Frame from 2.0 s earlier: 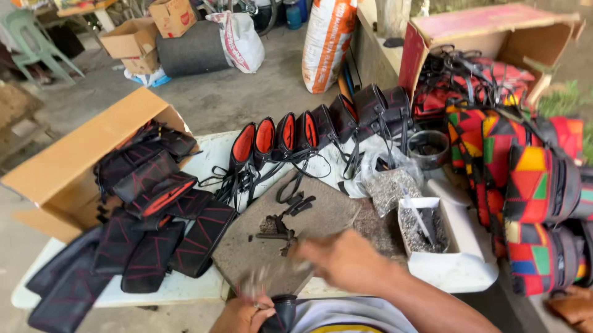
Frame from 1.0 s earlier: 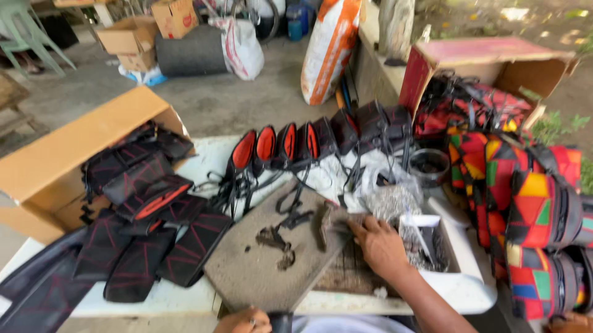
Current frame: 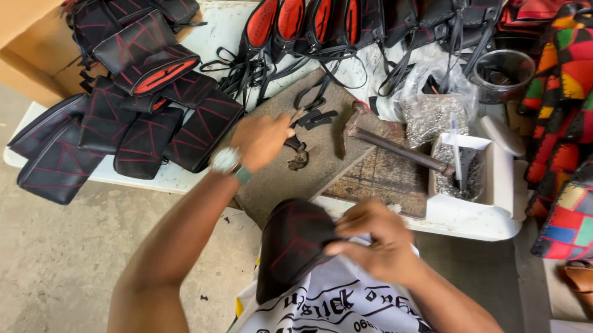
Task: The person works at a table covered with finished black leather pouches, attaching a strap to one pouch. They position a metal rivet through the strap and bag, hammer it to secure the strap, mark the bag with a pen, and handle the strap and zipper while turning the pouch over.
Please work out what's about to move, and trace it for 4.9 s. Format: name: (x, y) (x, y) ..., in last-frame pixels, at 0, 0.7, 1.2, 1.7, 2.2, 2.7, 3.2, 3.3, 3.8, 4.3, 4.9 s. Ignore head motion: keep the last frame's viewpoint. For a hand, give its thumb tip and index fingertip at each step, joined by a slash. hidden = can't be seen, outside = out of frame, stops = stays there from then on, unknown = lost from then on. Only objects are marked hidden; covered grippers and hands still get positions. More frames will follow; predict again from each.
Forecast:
black leather pouch with red stitching: (293, 245) (350, 145) (330, 142) (332, 150) (328, 138) (319, 134) (319, 129) (319, 129) (315, 129) (315, 130) (309, 131)
left hand: (289, 132)/(277, 129) (347, 177)/(356, 143) (327, 136)/(316, 127) (332, 146)/(317, 132) (326, 130)/(314, 112) (321, 114)/(309, 101) (323, 111)/(307, 98) (323, 111)/(307, 98) (318, 109)/(303, 97) (318, 111)/(303, 99) (311, 114)/(297, 101)
right hand: (329, 251)/(343, 235) (434, 150)/(453, 141) (447, 117)/(453, 111) (451, 111)/(442, 109) (456, 108)/(450, 104) (338, 126)/(353, 115) (350, 135)/(359, 114) (347, 132)/(354, 115) (334, 129)/(330, 111) (335, 124)/(345, 120) (331, 138)/(344, 127)

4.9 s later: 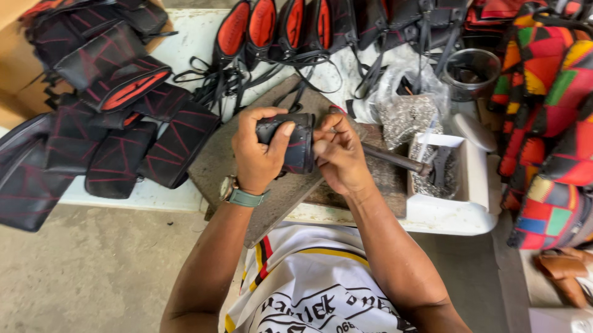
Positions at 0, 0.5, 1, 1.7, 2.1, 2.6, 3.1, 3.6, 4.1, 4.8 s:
black leather pouch with red stitching: (289, 142) (283, 139) (282, 151) (309, 143) (300, 144) (303, 142) (302, 158) (288, 158) (269, 131) (273, 130)
black wrist strap with metal ring: hidden hidden hidden hidden hidden hidden hidden (220, 69) (211, 68) (319, 213)
left hand: (290, 123)/(273, 110) (285, 133)/(264, 118) (278, 143)/(263, 133) (307, 141)/(291, 130) (297, 143)/(280, 128) (303, 148)/(290, 139) (198, 114)/(190, 111) (248, 81)/(240, 79) (233, 70)/(223, 76) (335, 187)/(333, 180)
right hand: (314, 147)/(326, 134) (401, 89)/(404, 87) (414, 112)/(418, 107) (329, 138)/(347, 129) (315, 137)/(337, 130) (327, 153)/(339, 133) (334, 181)/(337, 162) (319, 186)/(317, 174) (290, 159)/(295, 137) (345, 179)/(342, 171)

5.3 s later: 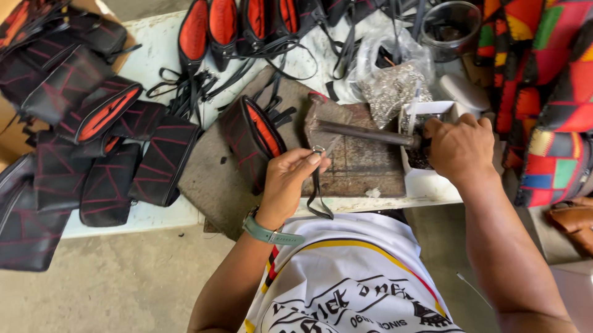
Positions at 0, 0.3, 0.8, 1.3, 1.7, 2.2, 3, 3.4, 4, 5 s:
black wrist strap with metal ring: (317, 185) (316, 182) (307, 185) (314, 181) (307, 174) (305, 173) (302, 173) (302, 176) (304, 182) (297, 193)
small black leather tab: hidden hidden (363, 144) (338, 136) (333, 131) (319, 148) (323, 136) (324, 143) (320, 156) (324, 167)
left hand: (316, 157)/(323, 154) (308, 155)/(313, 151) (302, 162)/(304, 157) (315, 157)/(315, 148) (299, 149)/(301, 140) (300, 146)/(301, 138) (298, 144)/(301, 137) (300, 149)/(300, 140) (303, 153)/(311, 143) (316, 174)/(319, 159)
right hand: (435, 142)/(430, 136) (429, 141)/(433, 128) (375, 148)/(373, 136) (337, 147)/(335, 127) (331, 134)/(323, 121) (330, 146)/(323, 134) (324, 145)/(323, 133) (323, 155)/(324, 138) (327, 167)/(328, 155) (332, 171)/(336, 164)

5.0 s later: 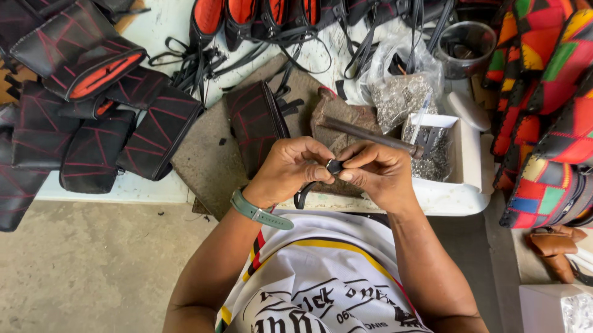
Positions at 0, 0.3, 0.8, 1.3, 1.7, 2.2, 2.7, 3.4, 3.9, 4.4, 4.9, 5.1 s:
black wrist strap with metal ring: (304, 191) (297, 193) (311, 192) (297, 198) (302, 193) (307, 188) (312, 182) (309, 183) (308, 190) (293, 197) (285, 197) (282, 198)
small black leather tab: (335, 167) (334, 170) (342, 171) (340, 184) (347, 184) (369, 166) (350, 164) (344, 161) (342, 175) (341, 178) (333, 172) (327, 167)
left hand: (327, 173)/(331, 159) (323, 178)/(330, 163) (336, 182)/(335, 169) (330, 192)/(338, 175) (335, 198)/(342, 180) (353, 198)/(357, 183) (333, 152)/(333, 136) (326, 159)/(332, 146) (333, 186)/(337, 168) (332, 186)/(338, 169) (323, 184)/(326, 169) (322, 177)/(322, 164)
right hand: (343, 173)/(348, 166) (342, 177)/(348, 172) (345, 173)/(359, 175) (345, 195)/(356, 188) (352, 194)/(362, 191) (341, 184)/(352, 175) (341, 177)/(353, 165) (345, 169)/(346, 159) (344, 185)/(352, 180) (347, 185)/(354, 182) (332, 179)/(343, 179) (331, 177)/(338, 175)

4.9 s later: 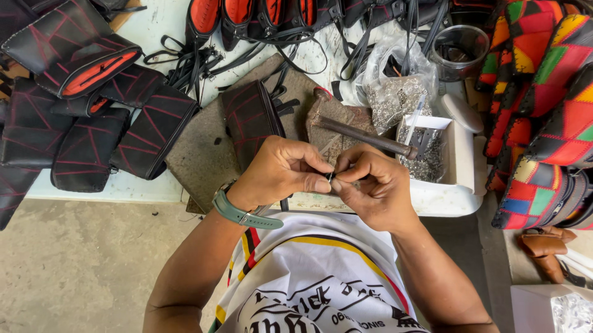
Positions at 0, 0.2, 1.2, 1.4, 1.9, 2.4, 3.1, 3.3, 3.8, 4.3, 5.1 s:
black wrist strap with metal ring: (285, 202) (282, 202) hidden hidden hidden (292, 208) (303, 212) (309, 216) (317, 205) (323, 212) (299, 214)
small black leather tab: (334, 177) (328, 171) (317, 178) (320, 170) (324, 185) (335, 178) (334, 182) (339, 183) (330, 180) (329, 184) (316, 183)
left hand: (324, 188)/(327, 173) (322, 181)/(323, 168) (313, 187)/(314, 176) (314, 180)/(315, 165) (317, 194)/(319, 181) (319, 190)/(321, 170) (321, 188)/(324, 170) (326, 196)/(331, 177) (328, 194)/(326, 173) (325, 198)/(330, 177) (320, 194)/(320, 177)
right hand: (333, 184)/(344, 183) (331, 181)/(339, 180) (317, 183)/(328, 183) (324, 178)/(333, 174) (324, 192)/(338, 189) (342, 190)/(350, 179) (339, 197)/(350, 186) (343, 193)/(357, 186) (340, 194)/(351, 186) (343, 196)/(350, 194) (335, 206)/(334, 185)

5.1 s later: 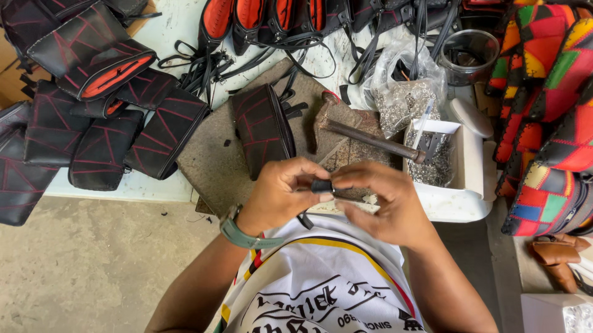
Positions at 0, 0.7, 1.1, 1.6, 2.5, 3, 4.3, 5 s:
black leather pouch with red stitching: (262, 128) (259, 110) (275, 124) (279, 135) (271, 143) (279, 135) (287, 120) (305, 116)
black wrist strap with metal ring: (305, 216) (340, 206) (323, 205) (313, 204) (269, 211) (293, 205) (278, 193) (306, 177)
small black leather tab: (322, 186) (349, 161) (320, 163) (296, 161) (267, 185) (282, 170) (283, 149) (303, 146)
left hand: (326, 198)/(325, 181) (291, 155)/(283, 159) (287, 142)/(294, 139) (286, 161)/(281, 174) (272, 176)/(273, 169) (278, 158)/(279, 161) (284, 133)/(281, 140) (302, 133)/(303, 137)
right hand: (340, 210)/(339, 188) (357, 161)/(352, 157) (325, 162)/(325, 157) (304, 162)/(319, 150) (440, 157)/(442, 156) (439, 161)/(445, 160) (435, 162)/(441, 157) (371, 151)/(373, 142)

